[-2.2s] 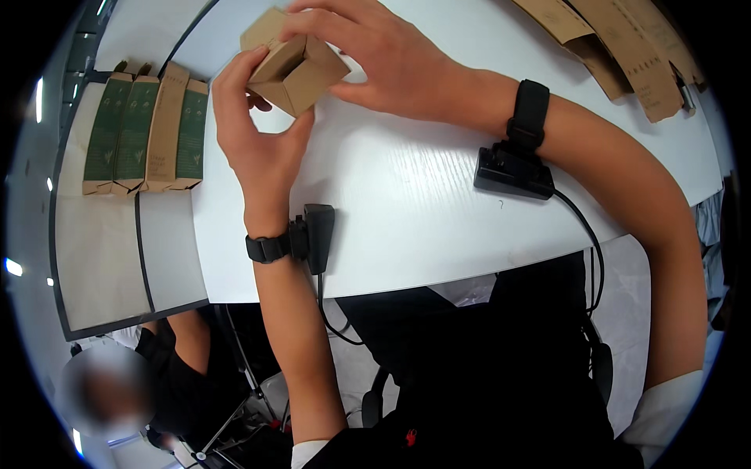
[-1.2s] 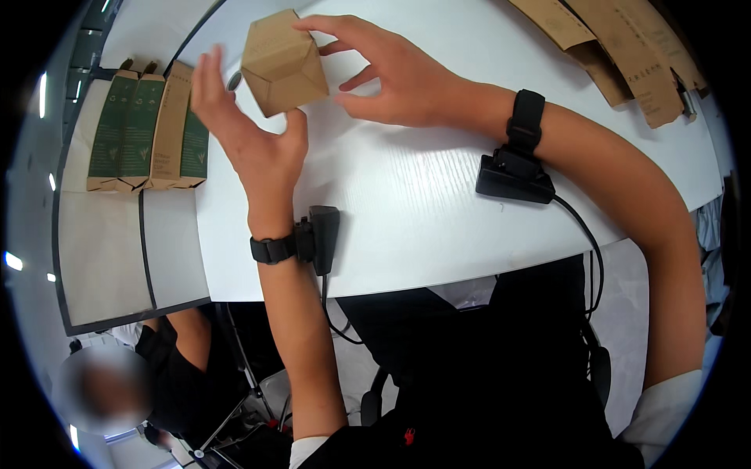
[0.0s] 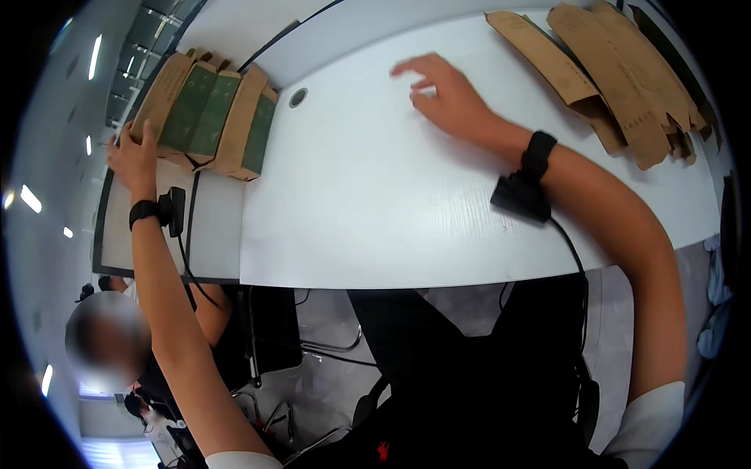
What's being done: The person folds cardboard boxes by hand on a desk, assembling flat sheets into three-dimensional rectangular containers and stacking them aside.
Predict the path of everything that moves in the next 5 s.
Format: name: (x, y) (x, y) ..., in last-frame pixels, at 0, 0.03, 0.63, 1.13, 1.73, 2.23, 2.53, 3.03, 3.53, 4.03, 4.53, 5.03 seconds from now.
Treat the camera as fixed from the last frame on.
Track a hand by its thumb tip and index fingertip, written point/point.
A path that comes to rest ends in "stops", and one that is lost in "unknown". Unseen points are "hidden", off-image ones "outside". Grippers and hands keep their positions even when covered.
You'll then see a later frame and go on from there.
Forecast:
brown and green cardboard box: (554, 73) (554, 73) (408, 133) (376, 124) (307, 83) (325, 73) (322, 86) (325, 92) (342, 87) (334, 83) (346, 77) (346, 74)
left hand: (139, 123)/(111, 126) (137, 122)/(107, 126) (374, 108)/(344, 94) (354, 94)/(323, 89) (348, 110)/(300, 85) (315, 106)/(297, 81) (295, 111)/(288, 106) (288, 109)/(267, 106) (308, 104)/(309, 87) (338, 111)/(325, 91) (366, 117)/(348, 97) (345, 112)/(350, 104)
right hand: (410, 75)/(398, 52) (411, 63)/(402, 39) (395, 97)/(437, 66) (366, 102)/(372, 96) (340, 102)/(335, 39) (344, 84)/(353, 40) (365, 100)/(371, 92) (363, 119)/(372, 116) (370, 80)/(351, 43) (371, 94)/(341, 62) (372, 80)/(353, 42) (369, 79)/(350, 42)

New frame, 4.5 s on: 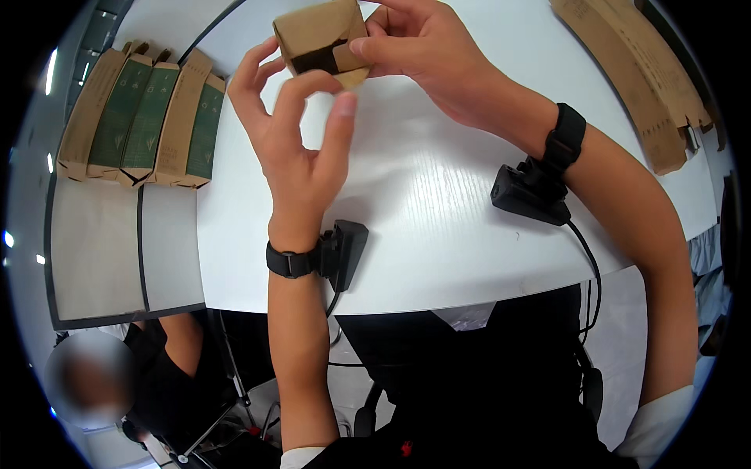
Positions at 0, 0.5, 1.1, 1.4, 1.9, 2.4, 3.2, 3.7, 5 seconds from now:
brown and green cardboard box: (322, 42) (318, 38) (307, 57) (310, 60) (324, 64) (340, 48) (62, 110) stops
brown and green cardboard box: (624, 82) (624, 82) (624, 82) (624, 82) (624, 82) (624, 82) (624, 82) (657, 56) (394, 51)
left hand: (346, 97)/(322, 72) (318, 92)/(324, 81) (314, 83)/(284, 89) (321, 83)/(269, 86) (358, 104)/(293, 43) (354, 95)/(287, 58) (45, 142)/(36, 155) (257, 115)/(219, 77) (290, 128)/(291, 81)
right hand: (354, 49)/(328, 3) (350, 47)/(324, 3) (343, 78)/(318, 32) (344, 81)/(324, 36) (343, 81)/(313, 49) (357, 85)/(328, 52) (390, 63)/(386, 62) outside unknown

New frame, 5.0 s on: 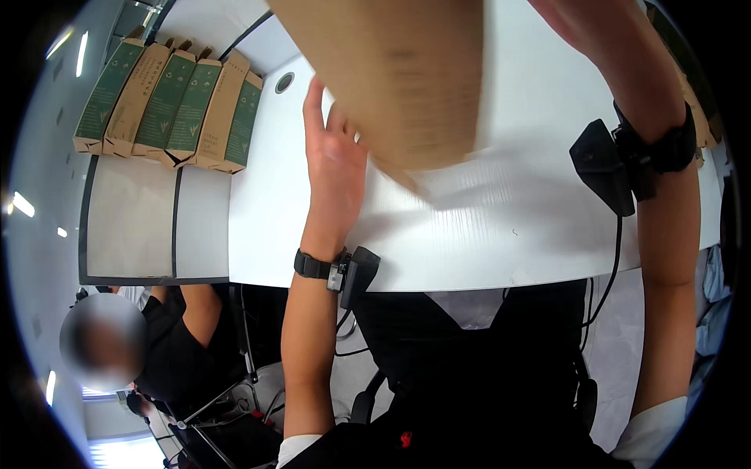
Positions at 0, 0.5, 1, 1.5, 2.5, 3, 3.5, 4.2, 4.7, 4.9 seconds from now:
brown and green cardboard box: (393, 76) (357, 86) (367, 64) (357, 69) (360, 80) hidden hidden (383, 78) (370, 75) (364, 79)
left hand: (323, 125)/(326, 84) (384, 121)/(374, 88) (394, 107)/(324, 56) (375, 105)/(329, 64) (364, 110)/(323, 87) (358, 88)/(332, 60) (397, 104)/(388, 71) (374, 116)/(367, 95) (350, 106)/(332, 91) (341, 105)/(322, 90)
right hand: outside (333, 106)/(354, 34) (370, 101)/(369, 43) (387, 94)/(371, 52) (390, 99)/(395, 79) (383, 73)/(371, 29) unknown

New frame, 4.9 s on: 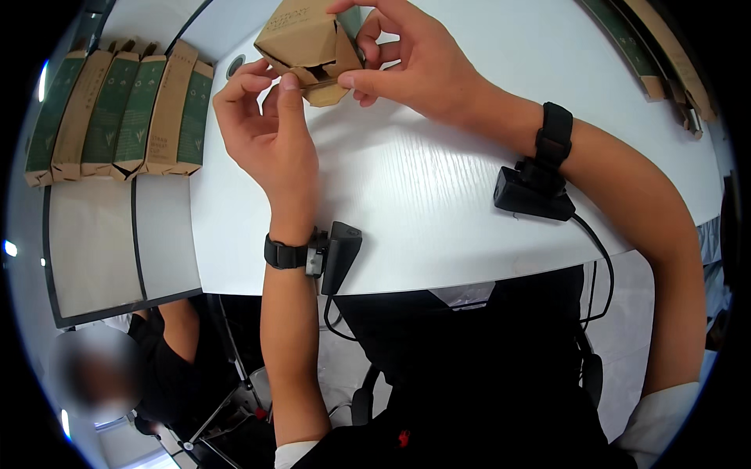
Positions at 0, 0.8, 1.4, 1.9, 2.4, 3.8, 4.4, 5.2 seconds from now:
brown and green cardboard box: (310, 45) (314, 39) (315, 47) (317, 57) (314, 51) (343, 52) (266, 55) hidden
left hand: (289, 83)/(264, 69) (314, 74)/(311, 75) (320, 69)/(268, 50) (325, 76)/(281, 51) (341, 81)/(277, 47) (353, 88)/(319, 27) (295, 89)/(228, 69) unknown
right hand: (346, 81)/(331, 15) (349, 75)/(327, 6) (356, 73)/(326, 12) (357, 78)/(323, 21) (358, 80)/(326, 21) (353, 87)/outside (355, 71)/outside (371, 76)/(351, 37)

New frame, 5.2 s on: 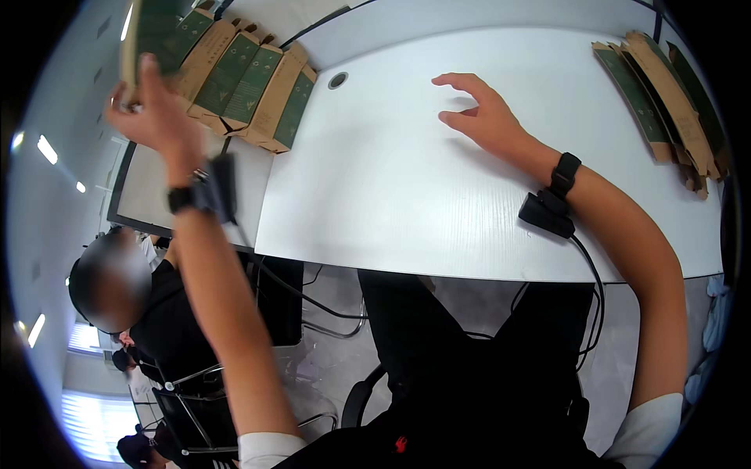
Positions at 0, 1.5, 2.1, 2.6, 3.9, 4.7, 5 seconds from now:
brown and green cardboard box: (150, 35) (443, 86) stops
flat cardboard box sheet: hidden (637, 87) (624, 81) (508, 102) (532, 74) stops
brown and green cardboard box: (252, 87) (252, 87) (252, 87) (252, 87) (347, 119) stops
left hand: (157, 58)/(131, 79) (342, 207)/(340, 188) (333, 191)/(313, 165) (458, 214)/(464, 182) (354, 147)/(337, 110) (358, 138)/(343, 112) (355, 138)/(342, 112)
right hand: (445, 116)/(437, 84) (584, 75)/(577, 31) (623, 137)/(635, 90) (533, 158)/(536, 89) (391, 174)/(380, 165) (386, 131)/(386, 123) (385, 136)/(385, 125)

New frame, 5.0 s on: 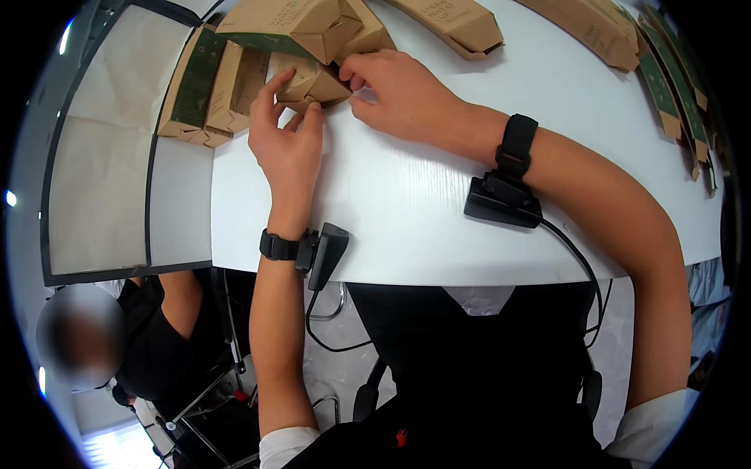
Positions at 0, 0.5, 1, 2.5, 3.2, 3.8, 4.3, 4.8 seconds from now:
brown and green cardboard box: (452, 22) (452, 22) (452, 22) (452, 22) outside outside outside outside
left hand: (316, 103)/(295, 71) (312, 101)/(293, 70) (305, 94)/(293, 65) (311, 89)/(295, 58) (285, 108)/(265, 66) (372, 66)/(301, 4) outside (343, 5)/outside
right hand: (357, 96)/(354, 82) (357, 101)/(353, 82) (360, 100)/(357, 81) (361, 87)/(364, 74) (377, 24)/outside outside outside outside

